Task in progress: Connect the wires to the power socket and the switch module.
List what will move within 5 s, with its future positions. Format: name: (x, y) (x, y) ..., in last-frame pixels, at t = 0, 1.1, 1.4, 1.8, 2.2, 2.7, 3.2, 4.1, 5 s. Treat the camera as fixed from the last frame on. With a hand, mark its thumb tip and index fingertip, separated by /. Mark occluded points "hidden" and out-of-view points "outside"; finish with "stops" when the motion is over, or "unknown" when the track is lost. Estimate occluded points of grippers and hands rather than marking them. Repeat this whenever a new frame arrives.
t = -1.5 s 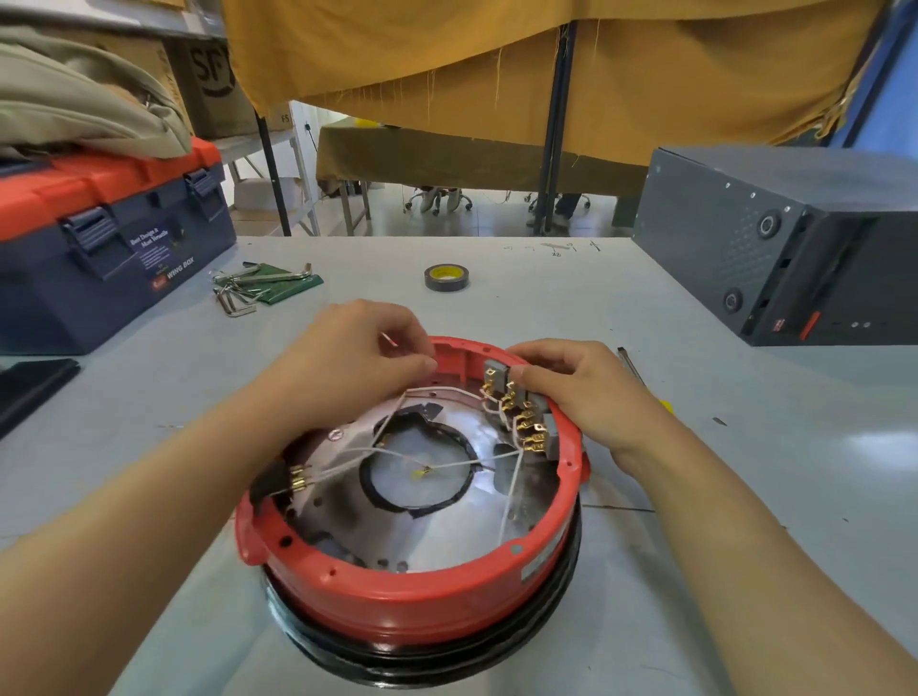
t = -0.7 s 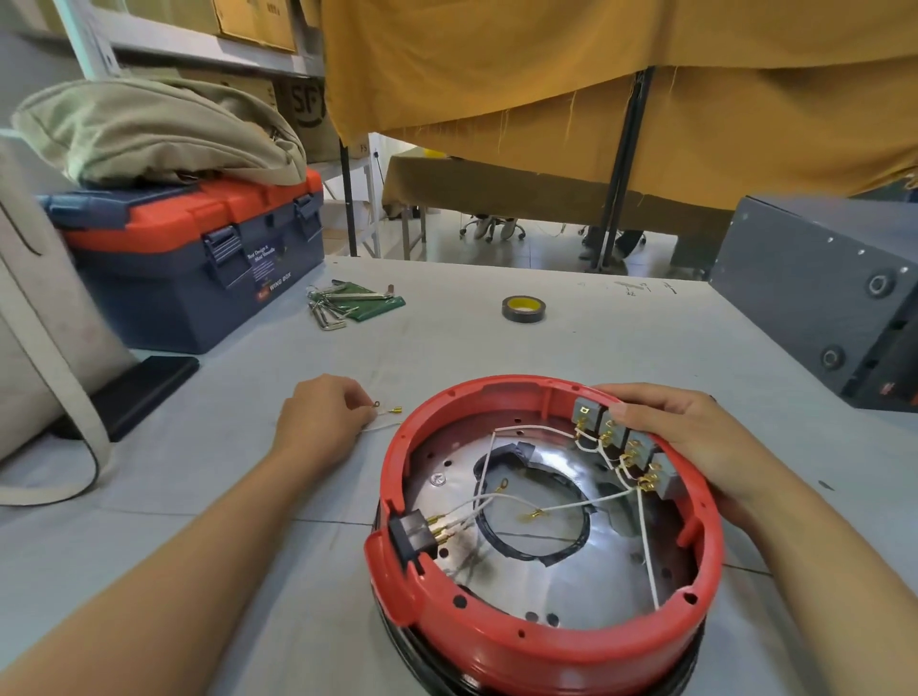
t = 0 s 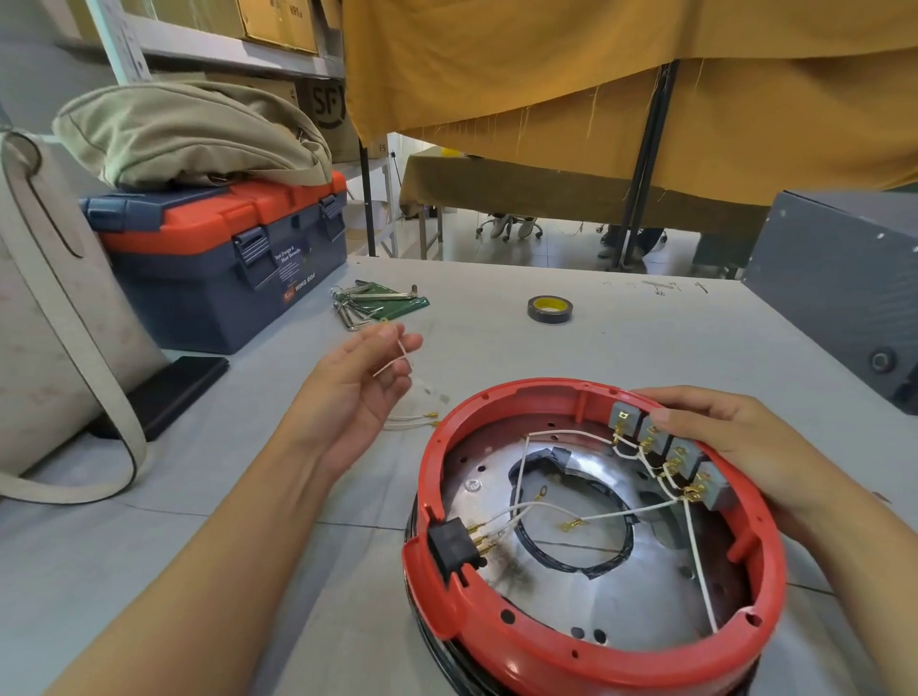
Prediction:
red and black round cooker base: (594, 538) (585, 543) (582, 543) (591, 545) (566, 541) (552, 522) (556, 541) stops
short white wire with brass terminals: (403, 359) (608, 409) (612, 419) (606, 424) (583, 447) (576, 449) (589, 466) (624, 499) (619, 487)
left hand: (393, 332)/(405, 327) (586, 408)/(609, 396) (606, 388)/(631, 403) (637, 400)/(664, 420) (620, 431)/(633, 402) (606, 413)/(615, 416) (617, 432)/(626, 436) (628, 453)/(640, 451) (638, 444)/(645, 446)
right hand: (654, 417)/(623, 396) (650, 397)/(642, 404) (651, 395)/(649, 409) (650, 400)/(640, 396) (650, 390)/(640, 355) (660, 405)/(639, 374) (649, 407)/(641, 389) (645, 415)/(636, 410) (651, 406)/(652, 415)

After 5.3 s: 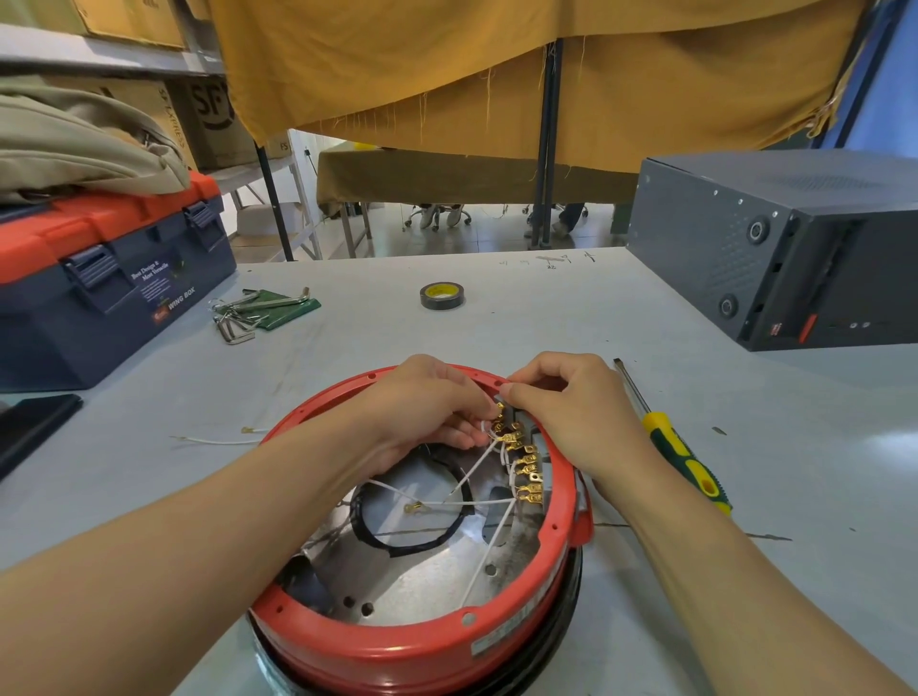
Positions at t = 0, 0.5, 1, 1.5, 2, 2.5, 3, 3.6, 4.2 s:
short white wire with brass terminals: (476, 464) (477, 467) (476, 478) (476, 475) (480, 478) (489, 474) (493, 469) (499, 466) (500, 462)
left hand: (491, 417)/(493, 420) (505, 426)/(496, 428) (506, 453)/(499, 444) (502, 435)/(494, 441) (501, 432)/(496, 440) (505, 430)/(496, 439) (491, 434)/(500, 433) (496, 425)/(503, 434) (497, 426)/(508, 419)
right hand: (502, 380)/(500, 389) (500, 382)/(502, 389) (499, 382)/(505, 387) (499, 382)/(504, 387) (500, 381)/(505, 386) (499, 381)/(505, 387) (499, 377)/(513, 395) (501, 378)/(519, 401) (501, 380)/(514, 395)

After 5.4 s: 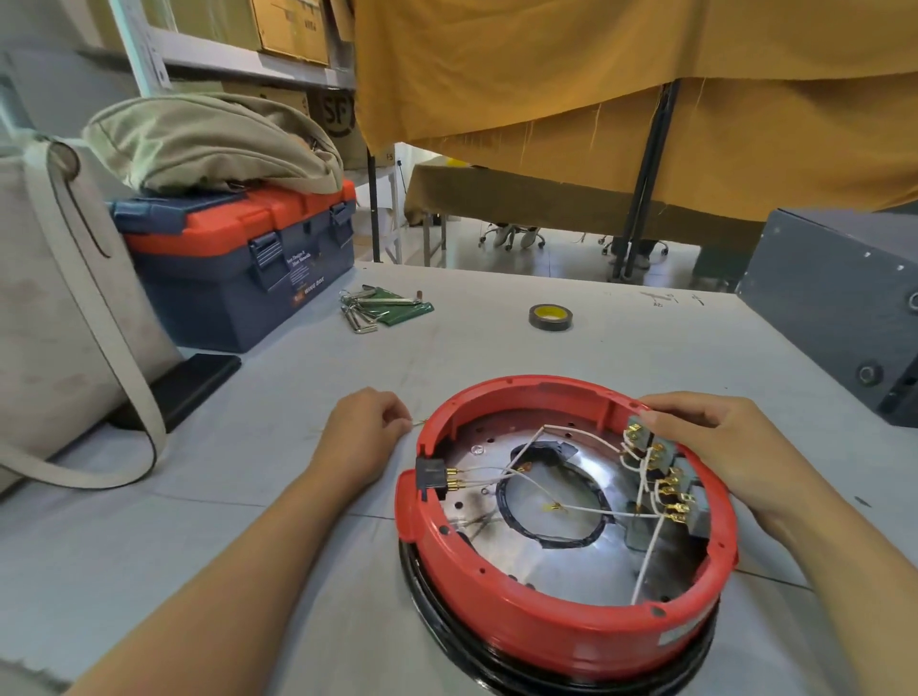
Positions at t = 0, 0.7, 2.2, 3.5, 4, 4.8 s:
red and black round cooker base: (565, 528) (566, 529) (538, 526) (534, 521) stops
short white wire with brass terminals: (412, 425) (404, 384) (571, 425) (648, 455) (624, 442) (598, 439)
left hand: (404, 413)/(407, 416) (399, 381)/(402, 383) (565, 403)/(591, 378) (646, 437)/(646, 447) (619, 429)/(637, 433) (622, 456)/(626, 456)

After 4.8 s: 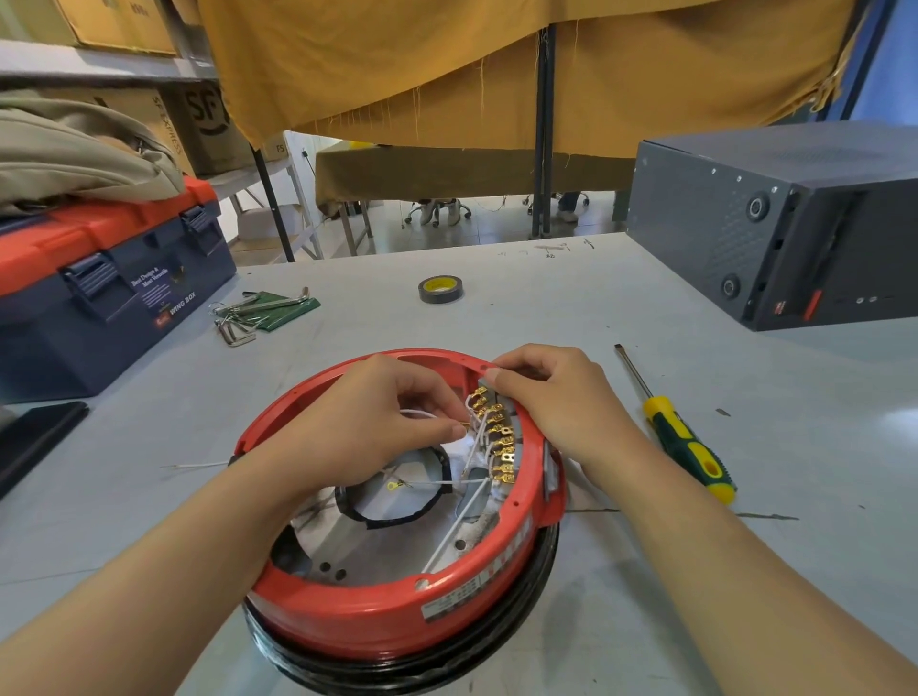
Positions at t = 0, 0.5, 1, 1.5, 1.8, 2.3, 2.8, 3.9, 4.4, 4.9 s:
short white wire with brass terminals: (427, 415) (462, 418) (460, 421) (462, 423) (473, 441) (447, 444) (442, 439) (459, 429) (463, 438) (465, 438)
left hand: (469, 424)/(472, 424) (475, 424)/(481, 416) (490, 428)/(491, 428) (497, 423)/(494, 440) (497, 422)/(485, 448) (496, 433)/(484, 454) (499, 434)/(486, 450) (490, 429)/(492, 430) (490, 426)/(495, 433) (497, 428)/(502, 434)

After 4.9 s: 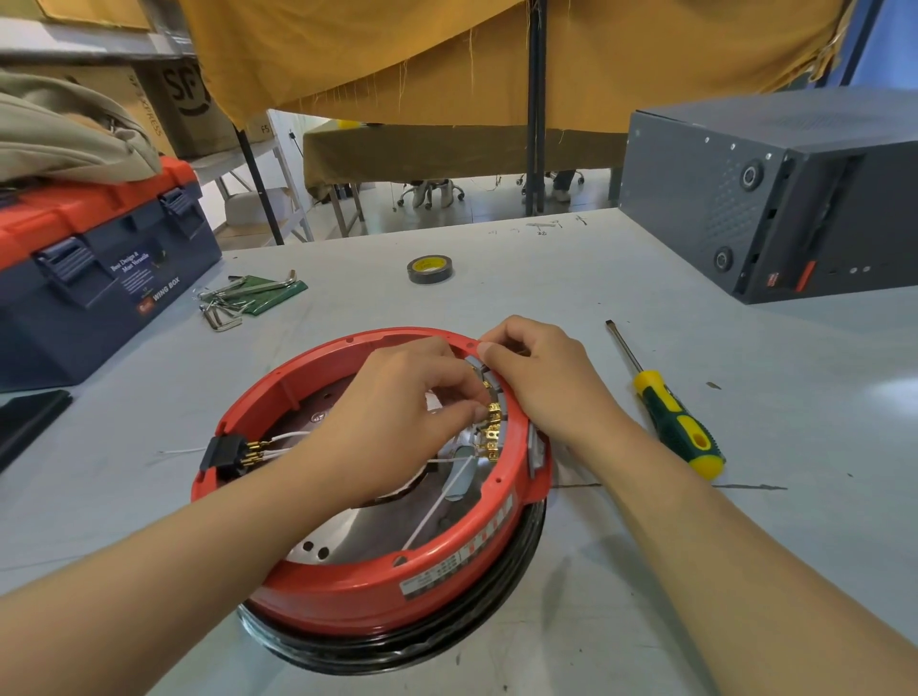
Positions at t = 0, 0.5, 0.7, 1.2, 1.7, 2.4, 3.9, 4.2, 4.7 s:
red and black round cooker base: (379, 488) (382, 488) (388, 487) (418, 481) (418, 482) (417, 480) (366, 477) stops
short white wire with brass terminals: (181, 451) (202, 436) (210, 431) (225, 421) (186, 371) (177, 368) (411, 425) (424, 430) (429, 433)
left hand: (483, 405)/(488, 411) (364, 341)/(377, 342) (260, 358)/(281, 353) (268, 416)/(268, 418) (225, 375)/(235, 353) (245, 363)/(250, 361) (437, 411)/(439, 406) (448, 414)/(452, 417) (448, 415)/(455, 419)
right hand: (480, 338)/(471, 351) (470, 353)/(457, 346) (469, 355)/(450, 341) (473, 353)/(450, 336) (474, 353)/(445, 338) (475, 353)/(446, 342) (459, 338)/(446, 339) stops

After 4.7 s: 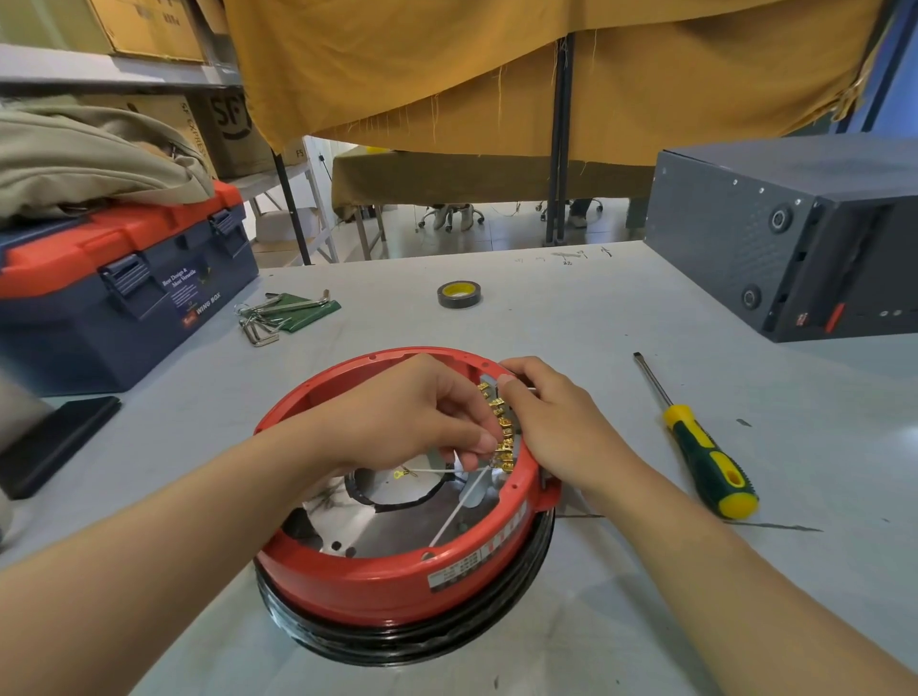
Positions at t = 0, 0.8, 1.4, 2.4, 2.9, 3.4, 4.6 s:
red and black round cooker base: (406, 497) (402, 496) (402, 497) (408, 491) (411, 495) (467, 406) (477, 453)
left hand: (488, 440)/(494, 445) (498, 435)/(496, 446) (494, 439)/(501, 446) (411, 418)/(413, 391) (405, 418)/(406, 395) (402, 372)/(397, 328) (384, 456)/(382, 464)
right hand: (500, 367)/(482, 367) (500, 367)/(482, 366) (504, 361)/(483, 367) (489, 386)/(476, 364) (494, 420)/(502, 420) (524, 295)/(532, 250) (558, 426)/(588, 352)

